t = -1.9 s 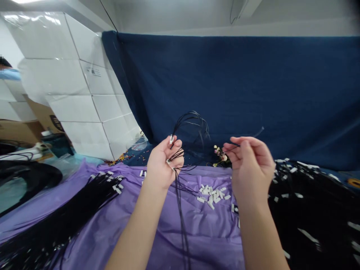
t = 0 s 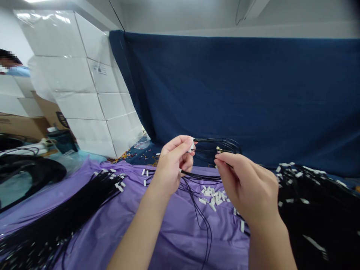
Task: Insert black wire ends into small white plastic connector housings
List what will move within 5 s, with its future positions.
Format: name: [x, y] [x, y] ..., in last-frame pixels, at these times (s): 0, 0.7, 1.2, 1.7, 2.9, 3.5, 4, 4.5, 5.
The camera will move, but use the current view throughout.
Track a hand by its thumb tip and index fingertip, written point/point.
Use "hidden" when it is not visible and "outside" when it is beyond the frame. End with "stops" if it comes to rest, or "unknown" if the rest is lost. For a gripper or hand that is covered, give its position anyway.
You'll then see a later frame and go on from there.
looped black wire harness with white connectors: [202, 154] [205, 157] [204, 156] [189, 151] [194, 149] [202, 150] [205, 152] [206, 154] [209, 156]
left hand: [195, 139]/[193, 145] [202, 145]/[199, 149] [201, 143]/[197, 149] [175, 132]/[174, 136] [181, 132]/[178, 137] [192, 135]/[190, 137] [197, 137]/[195, 138] [199, 138]/[197, 141] [204, 141]/[202, 144]
right hand: [219, 163]/[217, 162] [210, 163]/[212, 169] [212, 161]/[212, 163] [199, 180]/[197, 188] [239, 149]/[239, 152] [221, 167]/[220, 167] [213, 165]/[210, 169] [215, 166]/[212, 168] [219, 164]/[216, 165]

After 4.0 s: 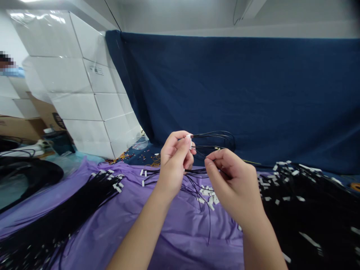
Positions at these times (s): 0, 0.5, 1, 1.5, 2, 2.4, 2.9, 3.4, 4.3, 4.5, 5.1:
looped black wire harness with white connectors: [201, 151] [202, 153] [205, 155] [205, 154] [205, 156] [204, 154] [182, 153] [179, 150] [178, 149] [182, 151] [201, 153]
left hand: [192, 136]/[191, 138] [194, 138]/[193, 140] [199, 141]/[198, 143] [202, 142]/[205, 142] [203, 144]/[209, 145] [200, 142]/[205, 144] [171, 134]/[174, 133] [174, 137]/[176, 136] [176, 138]/[178, 134] [176, 138]/[179, 136] [191, 138]/[194, 138]
right hand: [208, 164]/[206, 168] [210, 165]/[207, 168] [215, 163]/[211, 164] [210, 161]/[206, 153] [208, 160]/[206, 157] [205, 157]/[202, 154] [204, 182]/[200, 180] [183, 181]/[184, 190] [234, 155]/[221, 166] [299, 145]/[261, 175] [212, 165]/[221, 188]

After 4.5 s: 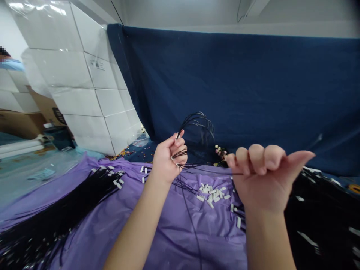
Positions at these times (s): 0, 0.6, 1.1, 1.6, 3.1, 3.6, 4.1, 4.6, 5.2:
looped black wire harness with white connectors: [186, 148] [205, 150] [206, 154] [207, 155] [208, 154] [209, 153] [173, 136] [176, 136] [199, 147]
left hand: [178, 135]/[182, 133] [194, 135]/[197, 135] [198, 138]/[204, 140] [199, 139]/[206, 140] [205, 143]/[212, 146] [205, 141]/[210, 144] [155, 126]/[157, 127] [157, 131]/[159, 131] [184, 132]/[185, 132]
right hand: [306, 143]/[266, 173] [216, 162]/[225, 186] [208, 165]/[222, 186] [211, 164]/[226, 188] [207, 162]/[220, 182] [207, 161]/[216, 182] [195, 171]/[189, 199] [208, 165]/[210, 133] [253, 157]/[232, 179]

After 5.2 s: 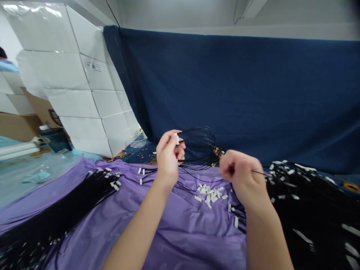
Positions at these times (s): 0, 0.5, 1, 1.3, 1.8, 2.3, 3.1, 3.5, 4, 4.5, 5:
looped black wire harness with white connectors: [192, 148] [200, 153] [201, 153] stops
left hand: [179, 133]/[180, 133] [191, 138]/[195, 138] [193, 139]/[196, 139] [192, 139]/[196, 139] [193, 139]/[197, 140] [194, 139]/[199, 140] [194, 138]/[197, 139] [194, 137]/[197, 138] [194, 138]/[198, 139] [194, 139]/[199, 140] [195, 140]/[200, 141]
right hand: [242, 157]/[224, 178] [227, 156]/[210, 179] [218, 157]/[226, 186] [207, 154]/[221, 180] [208, 155]/[223, 181] [210, 154]/[225, 182] [210, 152]/[223, 183] [206, 155]/[222, 185] [209, 152]/[221, 181] [210, 152]/[225, 181] [204, 152]/[217, 182]

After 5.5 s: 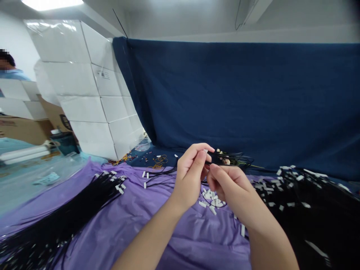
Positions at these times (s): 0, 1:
looped black wire harness with white connectors: [214, 160] [207, 157]
left hand: [206, 149]/[213, 152] [196, 143]/[200, 143]
right hand: [209, 164]/[216, 193] [217, 166]/[223, 175]

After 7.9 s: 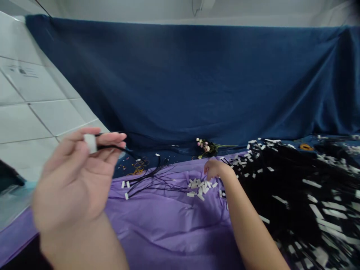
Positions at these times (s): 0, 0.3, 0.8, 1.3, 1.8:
black wire bundle with white connector: hidden [149, 150] [155, 150] [192, 189] [196, 197]
small white connector housing: hidden hidden [230, 151] [219, 157] [193, 156]
right hand: [201, 173]/[203, 173] [201, 184]/[203, 183] [226, 153]/[225, 150] [223, 158]/[223, 152] [190, 163]/[191, 154]

